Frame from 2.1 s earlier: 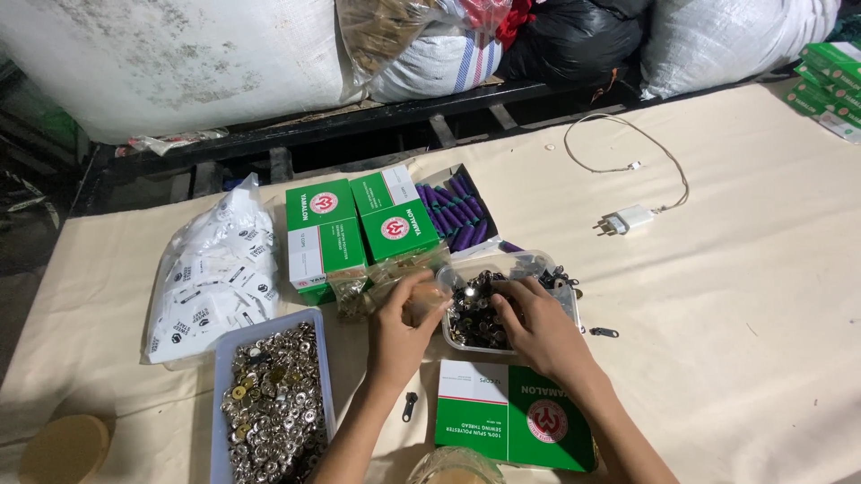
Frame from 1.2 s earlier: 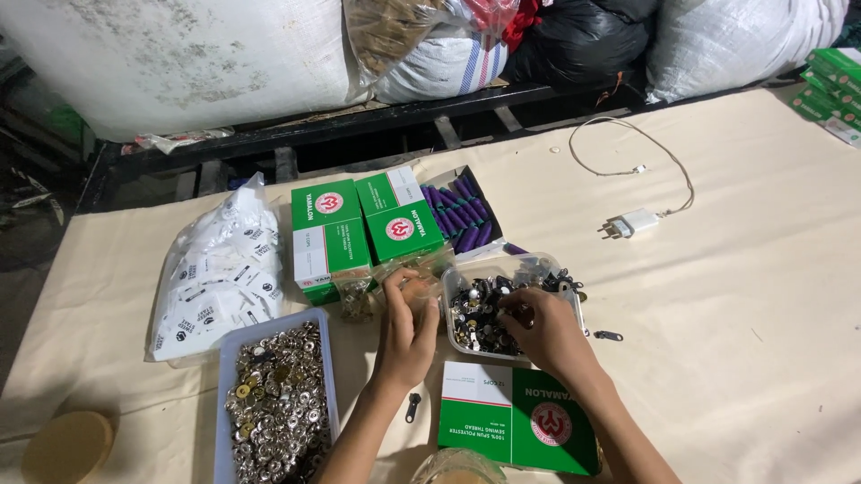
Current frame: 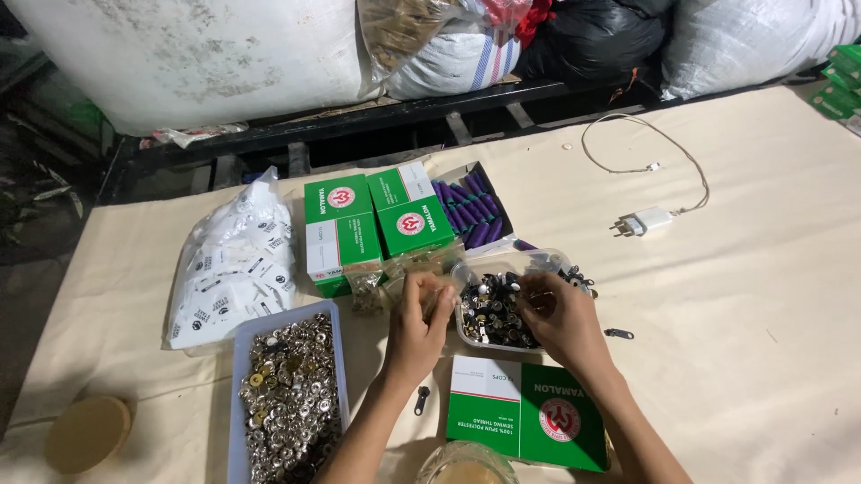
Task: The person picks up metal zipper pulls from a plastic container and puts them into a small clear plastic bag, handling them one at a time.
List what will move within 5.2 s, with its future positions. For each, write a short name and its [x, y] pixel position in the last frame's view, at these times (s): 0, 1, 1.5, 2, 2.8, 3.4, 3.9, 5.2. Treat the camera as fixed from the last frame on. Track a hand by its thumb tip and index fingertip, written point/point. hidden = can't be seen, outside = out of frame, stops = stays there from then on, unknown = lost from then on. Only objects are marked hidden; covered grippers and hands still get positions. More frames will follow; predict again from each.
small clear plastic bag with zipper pulls: [430, 301] [447, 308] [453, 308] [455, 307] [447, 300] [447, 299] [453, 316] [452, 314]
left hand: [444, 291]/[436, 289] [456, 309]/[454, 298] [458, 310]/[457, 303] [458, 307]/[458, 307] [448, 303]/[456, 291] [444, 303]/[456, 268] [474, 314]/[478, 291] [471, 303]/[475, 292]
right hand: [516, 300]/[521, 284] [505, 317]/[515, 341] [496, 315]/[486, 299] [474, 329]/[467, 317] [480, 323]/[502, 325] [498, 302]/[483, 302] [491, 309]/[479, 296] [513, 312]/[486, 286]

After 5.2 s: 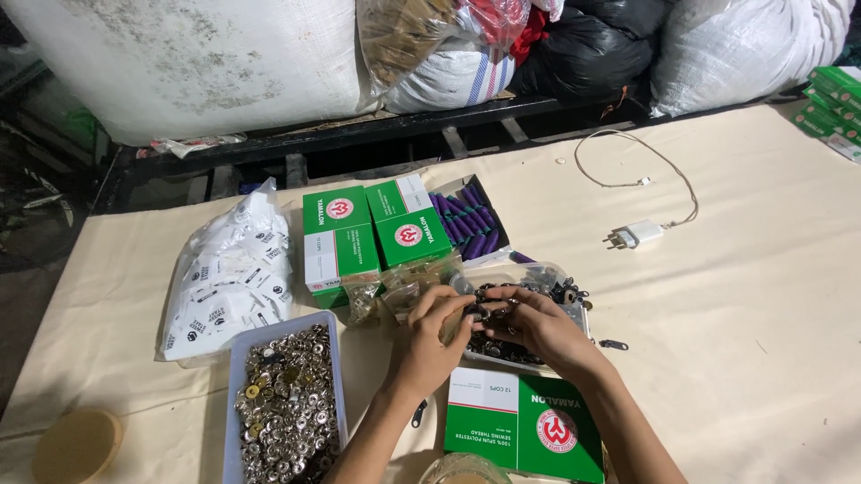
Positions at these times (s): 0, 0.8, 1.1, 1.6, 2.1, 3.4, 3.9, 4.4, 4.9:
left hand: [469, 313]/[473, 301] [482, 327]/[485, 319] [471, 312]/[479, 301] [468, 310]/[480, 296] [470, 309]/[461, 284] [468, 326]/[450, 301] [475, 326]/[453, 301] [482, 313]/[458, 287] [482, 318]/[454, 289]
right hand: [511, 322]/[484, 296] [490, 320]/[483, 307] [492, 304]/[480, 301] [486, 329]/[482, 314] [494, 311]/[490, 300] [511, 314]/[524, 312] [490, 339]/[518, 302] [495, 301]/[520, 288] [523, 298]/[508, 286]

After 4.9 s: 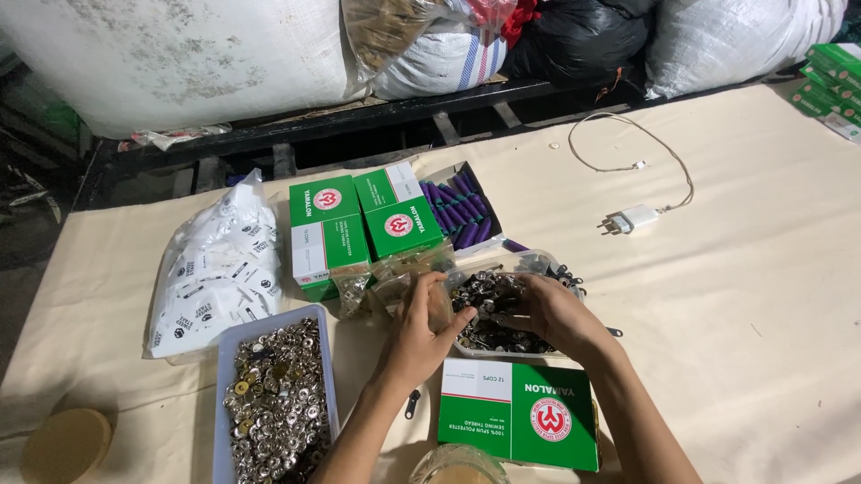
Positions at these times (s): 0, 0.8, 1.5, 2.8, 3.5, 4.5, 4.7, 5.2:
small clear plastic bag with zipper pulls: [440, 304] [441, 310] [438, 306] [435, 307] [437, 305] [456, 321] stops
dark metal zipper pull: hidden hidden hidden hidden hidden [500, 301] [494, 305] [487, 313]
left hand: [473, 310]/[445, 282] [472, 308]/[448, 282] [471, 314]/[444, 287] [457, 299]/[456, 289] [456, 299]/[444, 292] [472, 324]/[469, 301] [474, 324]/[472, 301] [476, 324]/[479, 310]
right hand: [515, 289]/[500, 277] [491, 307]/[490, 281] [483, 330]/[480, 315] [503, 296]/[493, 275] [495, 313]/[501, 298] [500, 296]/[487, 304] [503, 304]/[480, 299] [492, 320]/[472, 313]

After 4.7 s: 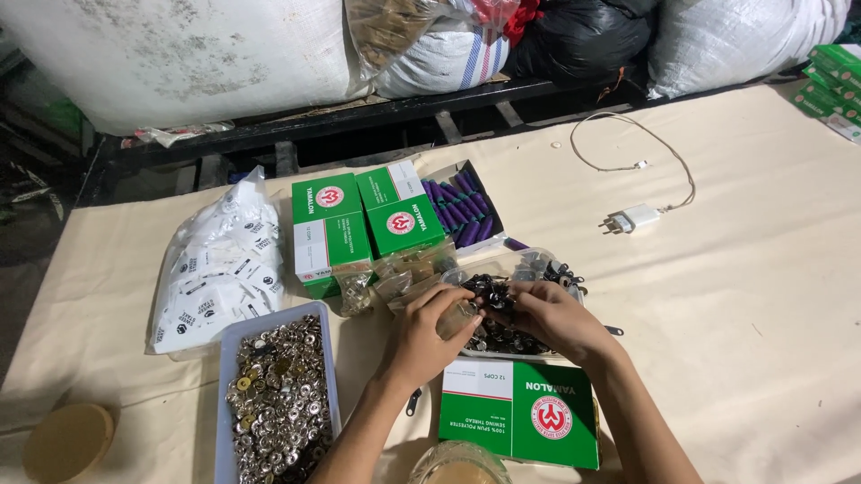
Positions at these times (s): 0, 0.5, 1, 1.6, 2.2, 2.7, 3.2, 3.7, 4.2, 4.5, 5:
small clear plastic bag with zipper pulls: [456, 319] [457, 321] [448, 317] [456, 323] [454, 317] [455, 320] [454, 318] [414, 296] [428, 297] [422, 294] [415, 292]
dark metal zipper pull: [495, 301] [488, 309] [484, 309] [481, 312] [481, 305] [471, 311] hidden hidden hidden hidden hidden
left hand: [475, 320]/[474, 297] [477, 320]/[480, 306] [466, 303]/[469, 302] [477, 320]/[479, 304] [474, 318]/[474, 300] [475, 323]/[470, 294] [476, 313]/[466, 304] [432, 297]/[406, 288] [459, 295]/[434, 279] [442, 284]/[436, 287] [420, 287]/[408, 276]
right hand: [504, 301]/[481, 295] [494, 316]/[473, 309] [496, 313]/[478, 297] [488, 314]/[487, 309] [487, 310]/[483, 300] [481, 318]/[471, 306] [495, 303]/[482, 278] [504, 313]/[498, 293] [502, 293]/[497, 278] [497, 297]/[493, 278] [487, 317]/[489, 304]

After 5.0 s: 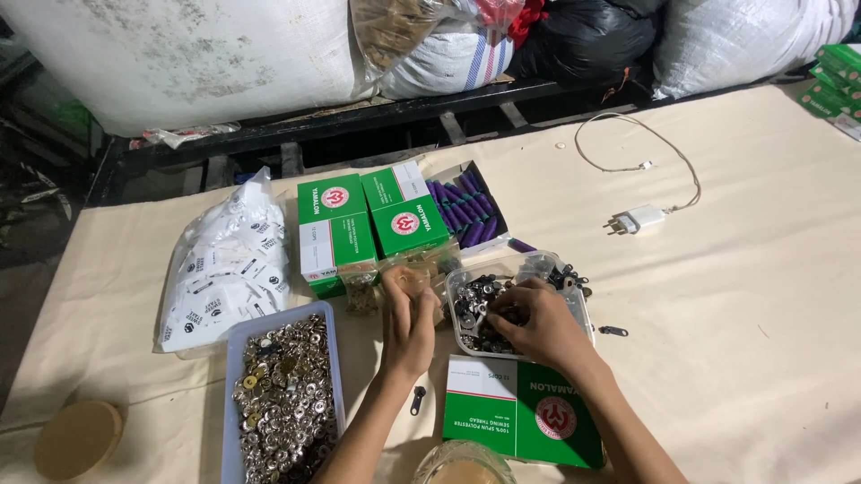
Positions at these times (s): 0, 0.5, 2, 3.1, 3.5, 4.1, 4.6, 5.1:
small clear plastic bag with zipper pulls: [418, 293] [438, 301] [375, 314] [375, 320] [375, 320] hidden hidden hidden
empty small clear plastic bag: hidden hidden hidden hidden hidden [479, 325] [471, 286] [469, 310]
left hand: [424, 288]/[412, 277] [464, 302]/[445, 286] [371, 297]/[373, 290] [446, 364]/[437, 363] [478, 465]/[465, 456] [452, 305]/[451, 305] [443, 273]/[438, 284] [484, 308]/[486, 289]
right hand: [490, 319]/[492, 306] [481, 310]/[480, 291] [493, 296]/[488, 310] [510, 277]/[543, 310] [504, 280]/[541, 311] [508, 276]/[498, 306] [495, 294]/[497, 288] [491, 306]/[486, 295]

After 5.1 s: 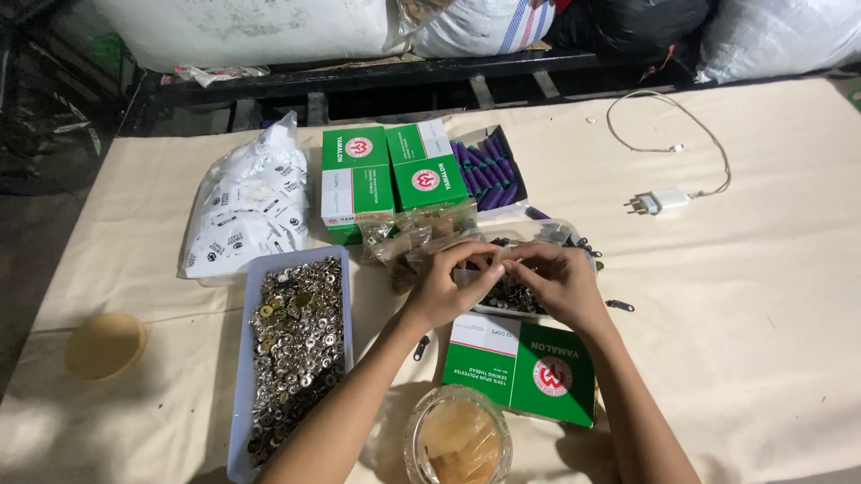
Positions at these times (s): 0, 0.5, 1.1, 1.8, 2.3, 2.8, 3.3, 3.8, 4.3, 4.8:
empty small clear plastic bag: [484, 266] [482, 263] [485, 269] [496, 246] [501, 248] [482, 259] [466, 249] [454, 241] [463, 242] [467, 249]
left hand: [500, 264]/[504, 248] [495, 259]/[498, 254] [494, 272]/[499, 242] [482, 245]/[494, 234] [490, 253]/[496, 252] [505, 279]/[492, 221] [488, 252]/[476, 220] [465, 234]/[462, 220] [478, 239]/[471, 227] [489, 254]/[469, 223]
right hand: [506, 265]/[502, 255] [504, 274]/[504, 263] [502, 268]/[497, 260] [513, 251]/[505, 239] [519, 238]/[515, 247] [508, 259]/[510, 261] [513, 246]/[515, 241] [498, 275]/[498, 263] [516, 254]/[509, 244] [502, 260]/[500, 252]

